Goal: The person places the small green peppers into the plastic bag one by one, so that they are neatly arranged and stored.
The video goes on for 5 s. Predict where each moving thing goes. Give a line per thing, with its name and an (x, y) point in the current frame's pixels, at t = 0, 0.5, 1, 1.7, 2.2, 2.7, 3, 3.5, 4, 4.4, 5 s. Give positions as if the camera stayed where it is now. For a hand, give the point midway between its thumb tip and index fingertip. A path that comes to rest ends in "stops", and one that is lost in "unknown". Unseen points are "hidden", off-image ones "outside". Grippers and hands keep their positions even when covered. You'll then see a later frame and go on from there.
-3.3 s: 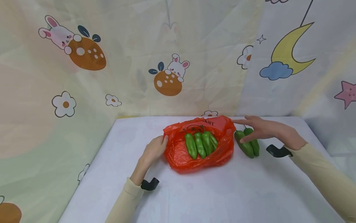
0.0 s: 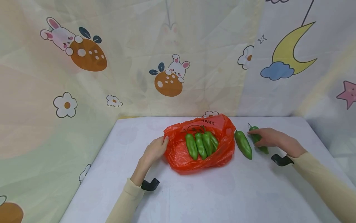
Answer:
small green pepper: (258, 139) (259, 138) (258, 136) (257, 135) (255, 133) (252, 131) (249, 130) (241, 130) (230, 133) (224, 136) (212, 142)
right hand: (254, 141) (255, 139) (254, 138) (251, 137) (249, 136) (246, 135) (243, 134) (235, 133) (225, 139) (219, 142) (208, 146)

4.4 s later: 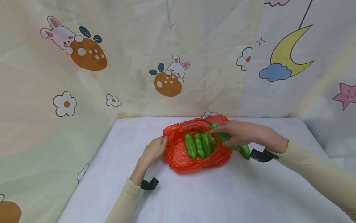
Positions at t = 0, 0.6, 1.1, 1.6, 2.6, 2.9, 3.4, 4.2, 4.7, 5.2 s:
small green pepper: (223, 136) (211, 142) (204, 143) (197, 142) (196, 143) (194, 144) (191, 148) stops
small green pepper: (190, 146) (190, 146) (190, 146) (190, 146) (188, 147) (187, 147) (180, 149) stops
right hand: (217, 142) (207, 145) (201, 146) (192, 144) (191, 143) (190, 143) (190, 143) (195, 143) (208, 140) (222, 137)

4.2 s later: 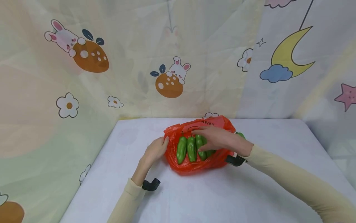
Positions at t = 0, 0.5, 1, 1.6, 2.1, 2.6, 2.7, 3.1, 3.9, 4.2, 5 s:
small green pepper: (241, 137) (241, 137) (241, 137) (241, 137) (241, 137) (241, 137) (241, 137) (243, 146) (245, 146) (246, 144) (250, 141)
right hand: (197, 144) (210, 140) (223, 138) (237, 138) (241, 141) (240, 147) (240, 147) (239, 150) (238, 148) (239, 146) (242, 143)

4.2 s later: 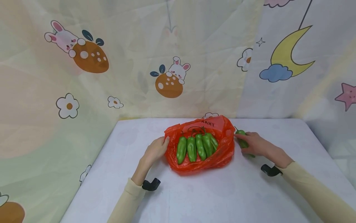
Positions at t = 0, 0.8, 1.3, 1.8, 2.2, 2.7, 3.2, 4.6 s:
small green pepper: (245, 143) (248, 141) (250, 139) (251, 137) (251, 136) (248, 134) (245, 133) (221, 139)
right hand: (239, 146) (242, 143) (243, 140) (245, 138) (244, 138) (240, 135) (237, 135) (216, 143)

